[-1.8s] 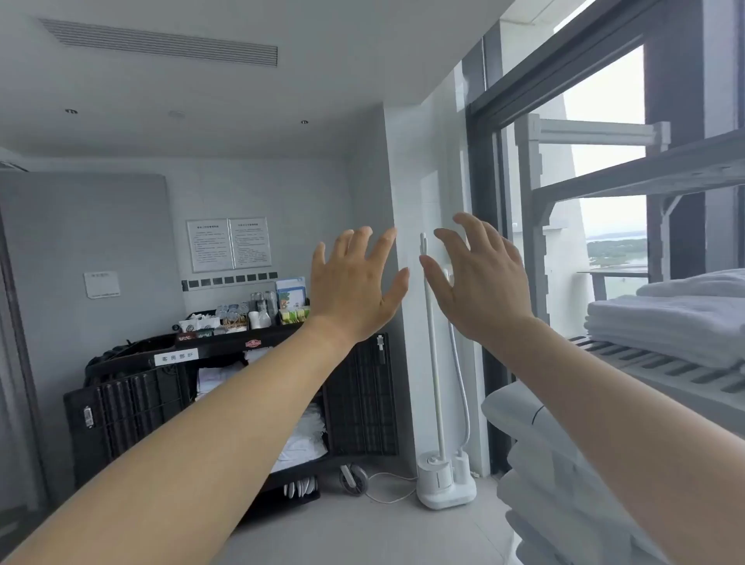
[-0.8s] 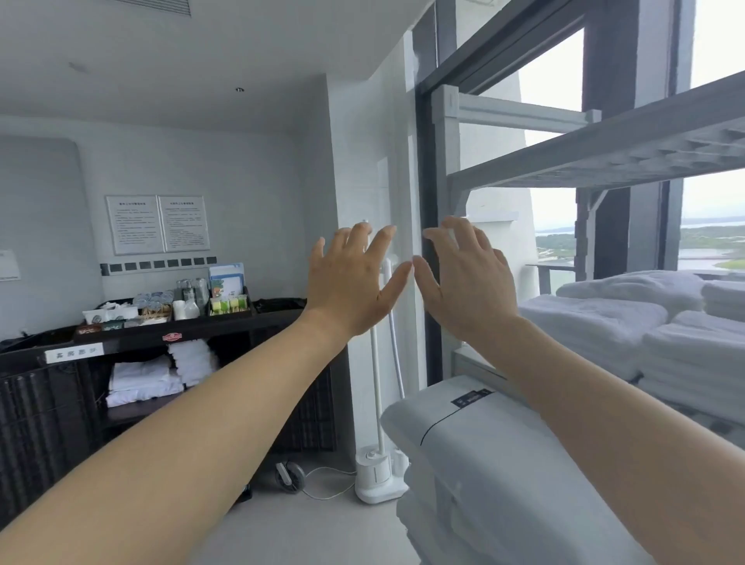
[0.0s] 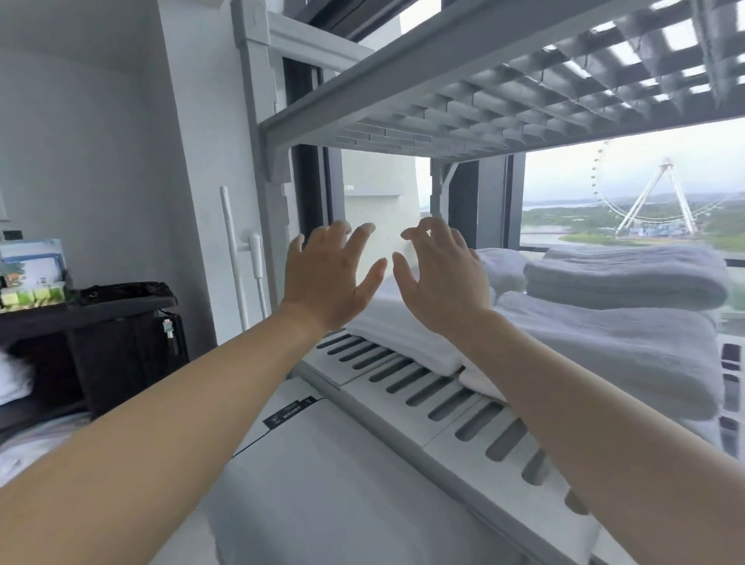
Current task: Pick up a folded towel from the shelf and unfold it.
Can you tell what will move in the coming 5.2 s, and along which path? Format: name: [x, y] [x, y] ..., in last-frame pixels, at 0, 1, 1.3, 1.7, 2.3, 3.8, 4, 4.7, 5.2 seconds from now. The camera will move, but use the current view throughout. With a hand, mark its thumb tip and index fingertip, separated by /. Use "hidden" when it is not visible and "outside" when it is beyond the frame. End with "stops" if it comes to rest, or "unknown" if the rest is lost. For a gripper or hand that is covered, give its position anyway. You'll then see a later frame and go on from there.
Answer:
white towel: [495, 267] [495, 267] [495, 267] [477, 271] [474, 261] [481, 243] [490, 240] [502, 274] [534, 318]
left hand: [382, 259]/[366, 228] [450, 260]/[450, 236] [460, 268]/[461, 249] [460, 269]/[458, 265] [465, 273]/[463, 234] [458, 253]/[470, 208] [470, 249]/[480, 208] [482, 301]/[496, 260] [515, 359]/[533, 330]
right hand: [398, 254]/[406, 238] [466, 248]/[472, 234] [472, 266]/[473, 244] [480, 287]/[472, 265] [506, 247]/[483, 233] [522, 236]/[504, 207] [528, 246]/[520, 199] [555, 324]/[546, 268] [627, 406]/[633, 327]

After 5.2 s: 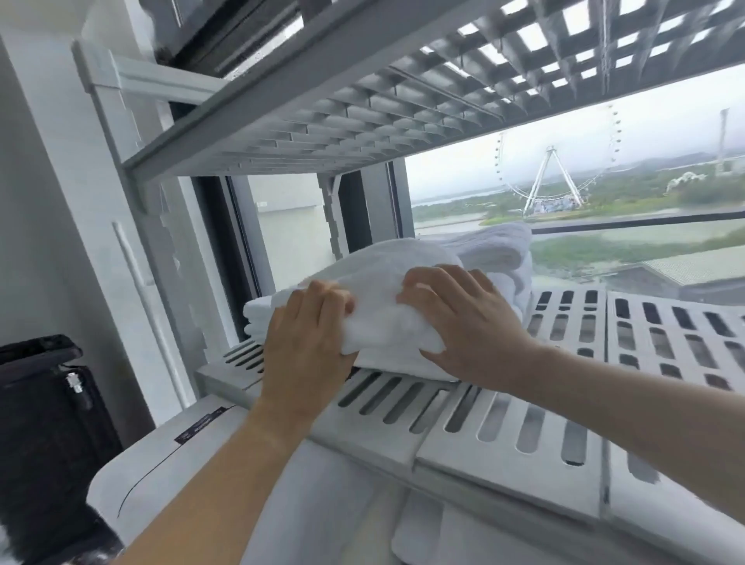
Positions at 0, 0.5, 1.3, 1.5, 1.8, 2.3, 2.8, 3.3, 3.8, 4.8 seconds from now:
white towel: [380, 297] [503, 321] outside outside outside outside outside outside outside outside
left hand: [346, 329]/[342, 305] [469, 350]/[448, 339] outside outside outside outside outside outside outside outside
right hand: [423, 345]/[402, 290] [535, 367]/[537, 321] outside outside outside outside outside outside outside outside

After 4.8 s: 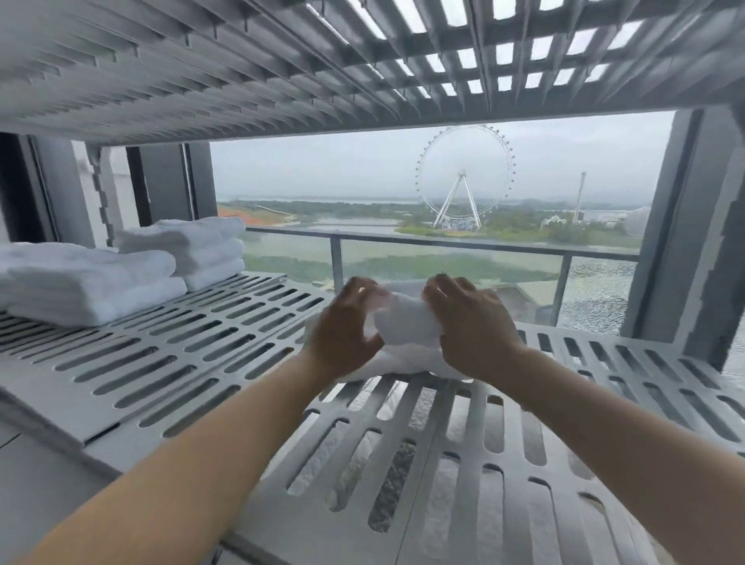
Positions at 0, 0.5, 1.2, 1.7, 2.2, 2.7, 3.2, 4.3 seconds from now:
white towel: [404, 330] [439, 334] [433, 334] [417, 347] [409, 337] [404, 337] [418, 337] [416, 361]
left hand: [389, 330]/[383, 295] [433, 368]/[426, 317] [390, 362]/[424, 335] [390, 364]/[404, 318] [361, 343]/[362, 302] [357, 330]/[368, 328] [367, 347]/[386, 336] [402, 335]/[403, 332]
right hand: [445, 331]/[427, 299] [509, 315]/[485, 259] [471, 310]/[465, 276] [422, 371]/[429, 341] [422, 351]/[420, 337] [447, 343]/[422, 311] [458, 331]/[444, 309] [431, 344]/[430, 328]

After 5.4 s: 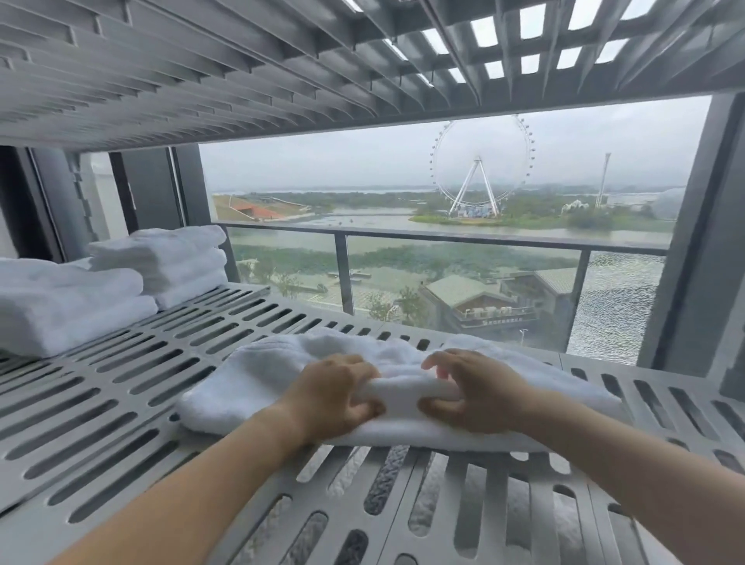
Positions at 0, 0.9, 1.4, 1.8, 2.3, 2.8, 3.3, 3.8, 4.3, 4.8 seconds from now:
white towel: [402, 390] [394, 399] [384, 410] [384, 377] [395, 354] [392, 358] [389, 357] [389, 363] [397, 371] [408, 374]
left hand: [384, 405]/[379, 380] [367, 366]/[365, 350] [357, 405]/[336, 395] [373, 395]/[357, 370] [372, 376]/[352, 352] [327, 361]/[341, 358] [322, 404]/[329, 384] [340, 409]/[351, 394] [345, 425]/[356, 398] [380, 387]/[380, 380]
right hand: [417, 396]/[418, 367] [415, 376]/[422, 360] [409, 398]/[410, 380] [409, 382]/[381, 343] [418, 363]/[425, 344] [436, 371]/[436, 356] [469, 365]/[453, 324] [458, 417]/[424, 360] [476, 365]/[476, 343] [514, 390]/[521, 390]

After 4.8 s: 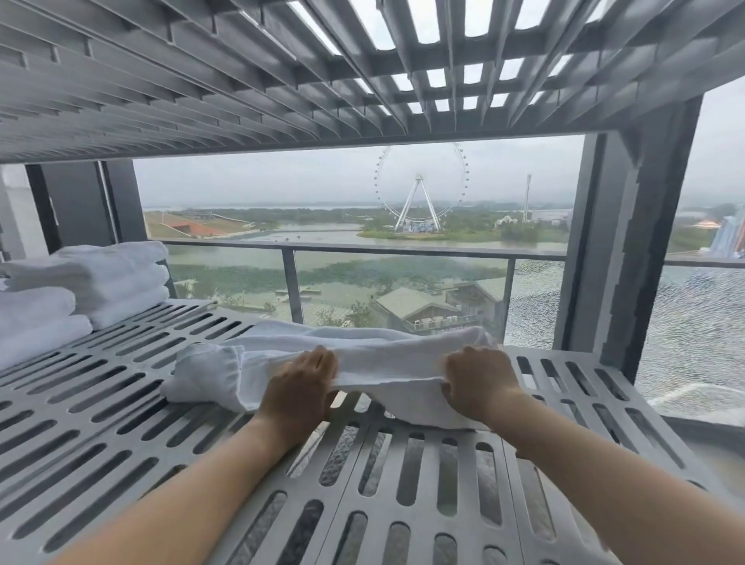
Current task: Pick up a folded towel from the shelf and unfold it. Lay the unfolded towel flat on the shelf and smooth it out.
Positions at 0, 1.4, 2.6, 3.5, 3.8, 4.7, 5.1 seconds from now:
white towel: [355, 367] [286, 477] [260, 528] [341, 471] [340, 453] [350, 410] [352, 412]
left hand: [330, 381]/[330, 375] [166, 532]/[148, 521] outside [313, 382]/[316, 378] [317, 404]/[331, 381] [335, 334]/[336, 317] [352, 369]/[354, 346]
right hand: [444, 372]/[451, 372] [406, 520]/[381, 513] outside [375, 370]/[380, 357] [367, 353]/[381, 376] [362, 330]/[366, 316] [357, 371]/[363, 351]

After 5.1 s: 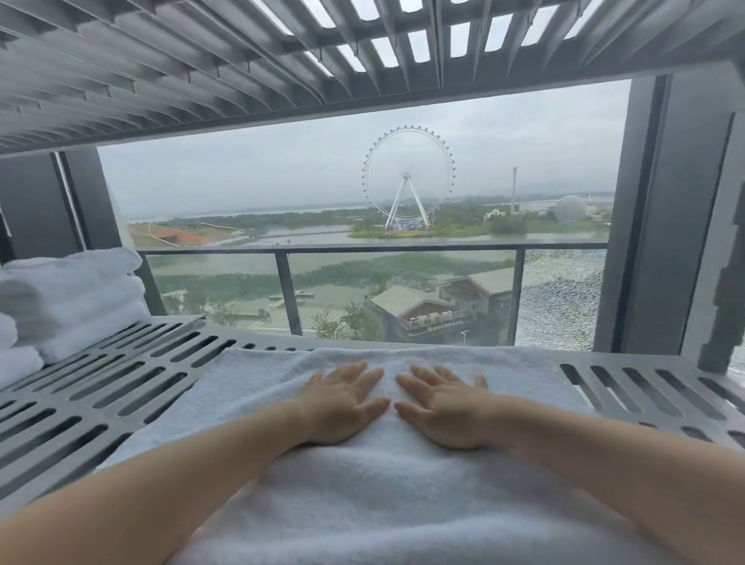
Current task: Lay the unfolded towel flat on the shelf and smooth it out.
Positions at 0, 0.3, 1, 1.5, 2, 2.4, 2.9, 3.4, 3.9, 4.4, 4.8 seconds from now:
white towel: [390, 454] [392, 453] [370, 502] [342, 549] outside outside outside outside outside outside outside
left hand: [386, 398]/[382, 365] [389, 380]/[385, 354] [317, 492]/[328, 434] [248, 549]/[280, 478] outside outside outside outside outside outside outside
right hand: [394, 401]/[395, 370] [406, 375]/[408, 352] [357, 435]/[356, 394] [272, 537]/[279, 479] outside outside outside outside outside outside outside

